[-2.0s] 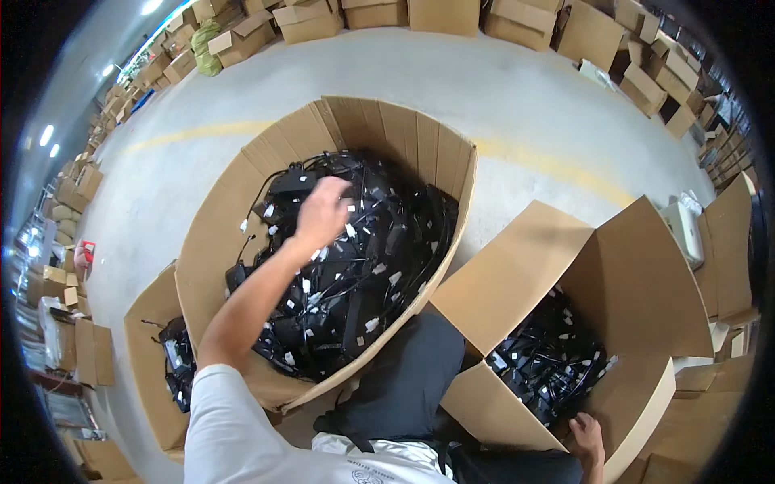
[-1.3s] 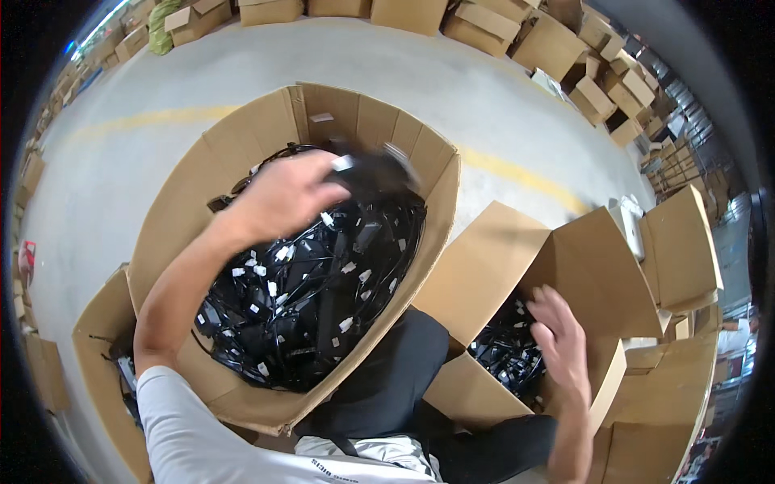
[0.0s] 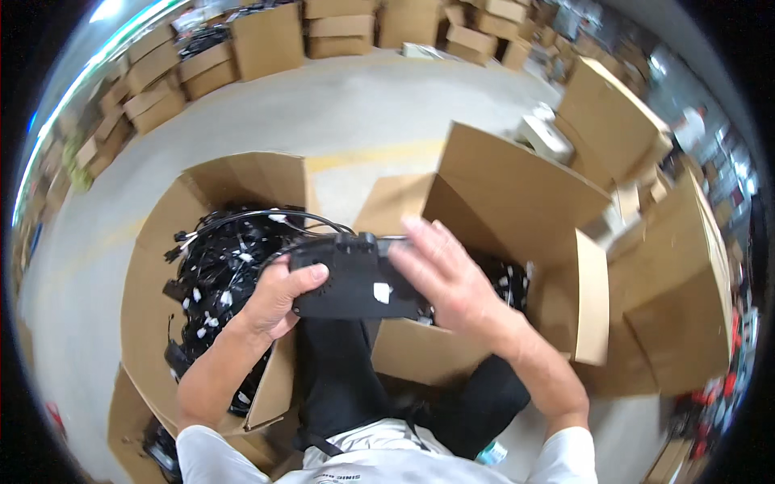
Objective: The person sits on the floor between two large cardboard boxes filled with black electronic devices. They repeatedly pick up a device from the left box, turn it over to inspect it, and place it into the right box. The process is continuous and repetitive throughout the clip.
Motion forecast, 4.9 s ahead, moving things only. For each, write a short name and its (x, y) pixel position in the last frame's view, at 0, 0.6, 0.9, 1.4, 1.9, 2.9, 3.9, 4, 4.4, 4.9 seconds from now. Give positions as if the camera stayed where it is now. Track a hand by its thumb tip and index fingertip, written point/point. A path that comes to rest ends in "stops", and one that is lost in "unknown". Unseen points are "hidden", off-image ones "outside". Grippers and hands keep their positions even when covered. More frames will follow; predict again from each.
black display unit with cables: (354, 278) (510, 197) (548, 210) (495, 272) (482, 276) (483, 295) (495, 243) (506, 244) (506, 274) (524, 270)
left hand: (320, 266)/(332, 250) (541, 192)/(512, 171) (569, 214)/(551, 193) (513, 268)/(507, 240) (499, 279)/(473, 247) (500, 311)/(461, 259) (536, 253)/(525, 247) (533, 247)/(524, 246) (516, 284)/(509, 281) (535, 293)/(526, 286)
right hand: (427, 277)/(402, 242) (574, 191)/(559, 187) (599, 218)/(578, 217) (546, 296)/(535, 269) (519, 299)/(528, 279) (497, 310)/(516, 290) (550, 279)/(514, 274) (551, 279)/(533, 287) (551, 320)/(550, 311) (525, 333)/(527, 315)

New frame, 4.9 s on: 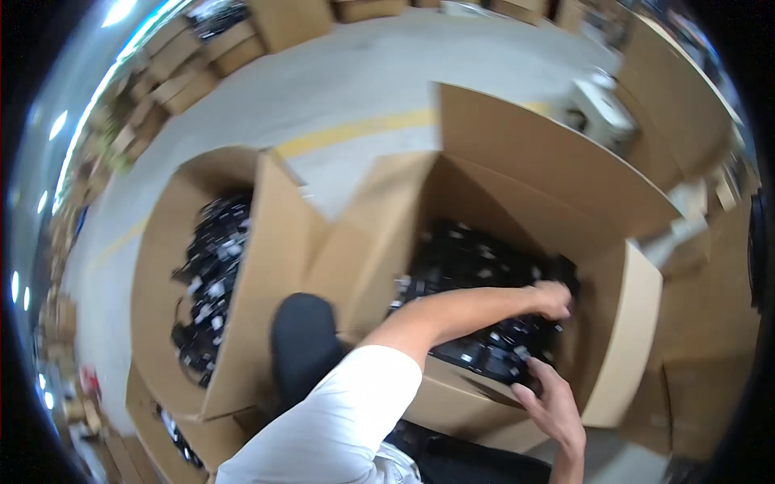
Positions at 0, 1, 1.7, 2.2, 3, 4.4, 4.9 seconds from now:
black display unit with cables: hidden hidden (135, 255) (208, 274) (298, 401) (370, 335) (496, 246)
black display unit with cables: hidden hidden (228, 236) (304, 256) (258, 340) (363, 372) (497, 274)
left hand: (562, 318)/(554, 304) (218, 221)/(217, 216) (97, 238)/(124, 208) (166, 260)/(191, 238) (241, 333)/(277, 269) (336, 380)/(339, 324) (497, 318)/(498, 251)
right hand: (517, 389)/(532, 361) (472, 392)/(489, 370) (253, 268)/(232, 252) (334, 273)/(353, 239) (266, 360)/(287, 307) (383, 394)/(436, 343) (586, 371)/(625, 233)

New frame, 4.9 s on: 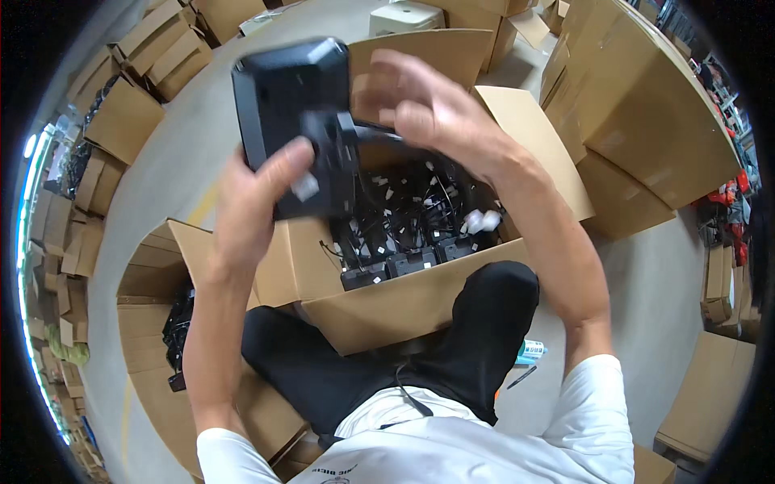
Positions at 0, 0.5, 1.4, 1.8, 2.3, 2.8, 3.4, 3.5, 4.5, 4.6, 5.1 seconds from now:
black display unit with cables: (288, 121) (403, 175) (417, 176) hidden hidden hidden hidden hidden hidden hidden hidden
black display unit with cables: (297, 131) (404, 171) (417, 171) stops
black display unit with cables: hidden hidden hidden hidden hidden (188, 314) (188, 319) (185, 318) (243, 274) (240, 278) (251, 291)
left hand: (307, 145)/(308, 131) (406, 168)/(408, 172) (419, 173)/(409, 176) (424, 168)/(401, 168) (164, 321)/(159, 320) (205, 321)/(191, 321) (196, 323)/(180, 326) (194, 326)/(176, 326) (245, 307)/(179, 259) (219, 309)/(185, 254) (237, 320)/(220, 274)
right hand: (385, 120)/(383, 58) (459, 217)/(464, 204) (469, 224)/(466, 210) (463, 229)/(460, 207) (417, 223)/(410, 201) (441, 228)/(443, 206) (408, 223)/(408, 205) (413, 224)/(413, 205) (295, 233)/(277, 229) (298, 237)/(283, 215) (265, 287)/(281, 240)

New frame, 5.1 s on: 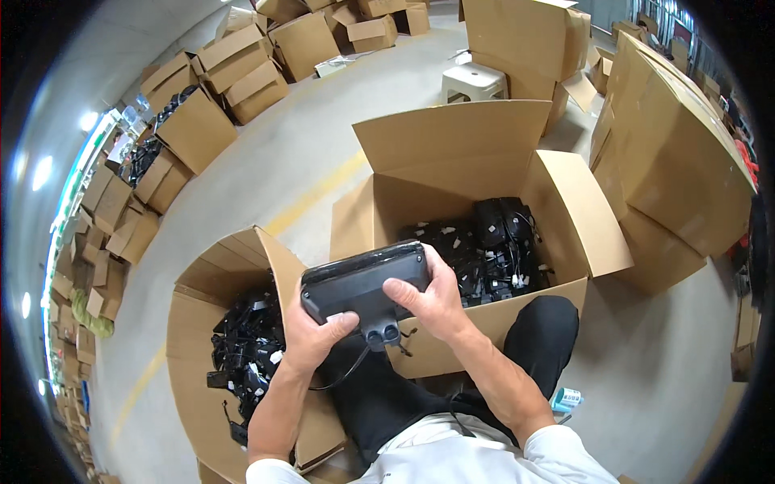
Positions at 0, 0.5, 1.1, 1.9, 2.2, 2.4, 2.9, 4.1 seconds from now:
black display unit with cables: (366, 288) (385, 257) (425, 297) (446, 305) (438, 313) (435, 314) (434, 317) (346, 378)
black display unit with cables: (363, 258) (389, 238) (423, 261) (445, 284) (440, 292) (436, 293) (435, 298) (332, 350)
left hand: (352, 307)/(334, 271) (341, 271)/(329, 248) (409, 287)/(410, 256) (424, 332)/(407, 279) (426, 332)/(409, 290) (426, 331)/(405, 292) (427, 333)/(400, 296) (334, 413)/(294, 355)
right hand: (384, 284)/(396, 253) (381, 281)/(421, 236) (444, 289)/(448, 250) (475, 322)/(480, 261) (468, 325)/(469, 269) (466, 325)/(462, 273) (463, 324)/(452, 281) (388, 321)/(367, 312)

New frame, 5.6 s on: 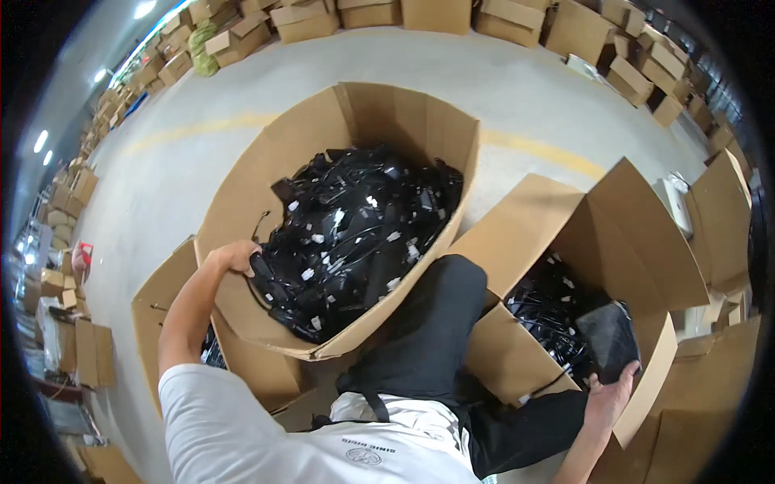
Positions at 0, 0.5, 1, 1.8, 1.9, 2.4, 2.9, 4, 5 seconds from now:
black display unit with cables: (608, 341) (566, 301) (608, 348) (585, 354) (590, 352) (677, 261) (578, 292) hidden hidden
black display unit with cables: (269, 276) (514, 358) (576, 373) (574, 374) (580, 371) (678, 271) (582, 290) stops
left hand: (250, 276)/(257, 259) (509, 358)/(567, 322) (615, 370)/(657, 311) (572, 375)/(568, 328) (579, 372)/(573, 326) (668, 274)/(656, 265) (580, 289)/(573, 288) (526, 177)/(526, 164) (331, 119)/(329, 134)
right hand: (636, 364)/(628, 352) (603, 309)/(587, 299) (581, 384)/(604, 356) (596, 394)/(581, 370) (601, 387)/(590, 366) (672, 303)/(687, 266) (585, 321)/(584, 316) (582, 331)/(595, 309) (579, 355)/(586, 344)

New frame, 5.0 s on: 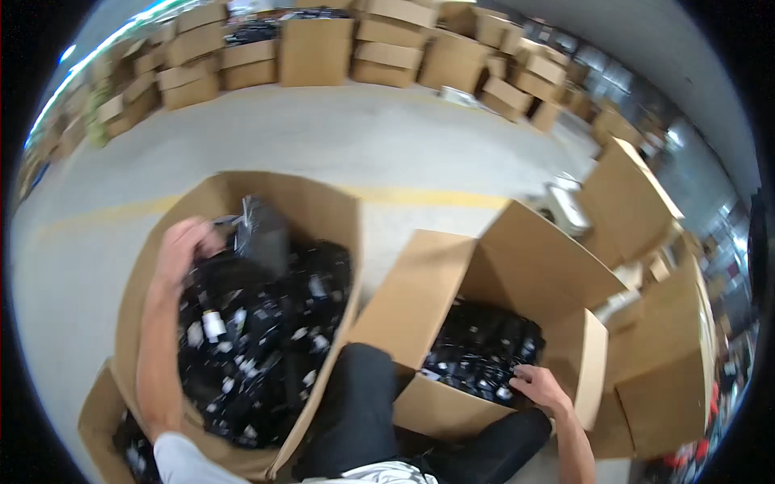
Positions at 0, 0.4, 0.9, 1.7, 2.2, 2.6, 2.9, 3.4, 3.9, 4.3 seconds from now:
black display unit with cables: (264, 236) (433, 328) (458, 369) (404, 276) (489, 351) (522, 362) (511, 366) (594, 320) (479, 284) (447, 298)
black display unit with cables: hidden (408, 257) (441, 331) (470, 358) (468, 373) (502, 390) (505, 389) (564, 331) (480, 282) (448, 297)
left hand: (205, 230)/(206, 247) (377, 291)/(372, 305) (418, 344)/(425, 336) (389, 307)/(373, 270) (433, 379)/(420, 329) (466, 355)/(473, 353) (486, 405)/(473, 375) (544, 360)/(524, 305) (482, 287)/(475, 288) (450, 301)/(439, 300)
right hand: (509, 380)/(512, 367) (384, 340)/(416, 278) (471, 349)/(434, 334) (470, 389)/(476, 359) (490, 401)/(528, 365) (517, 404)/(550, 374) (535, 400)/(535, 377) (586, 344)/(590, 314) (485, 336)/(483, 335) (468, 337)/(470, 321)

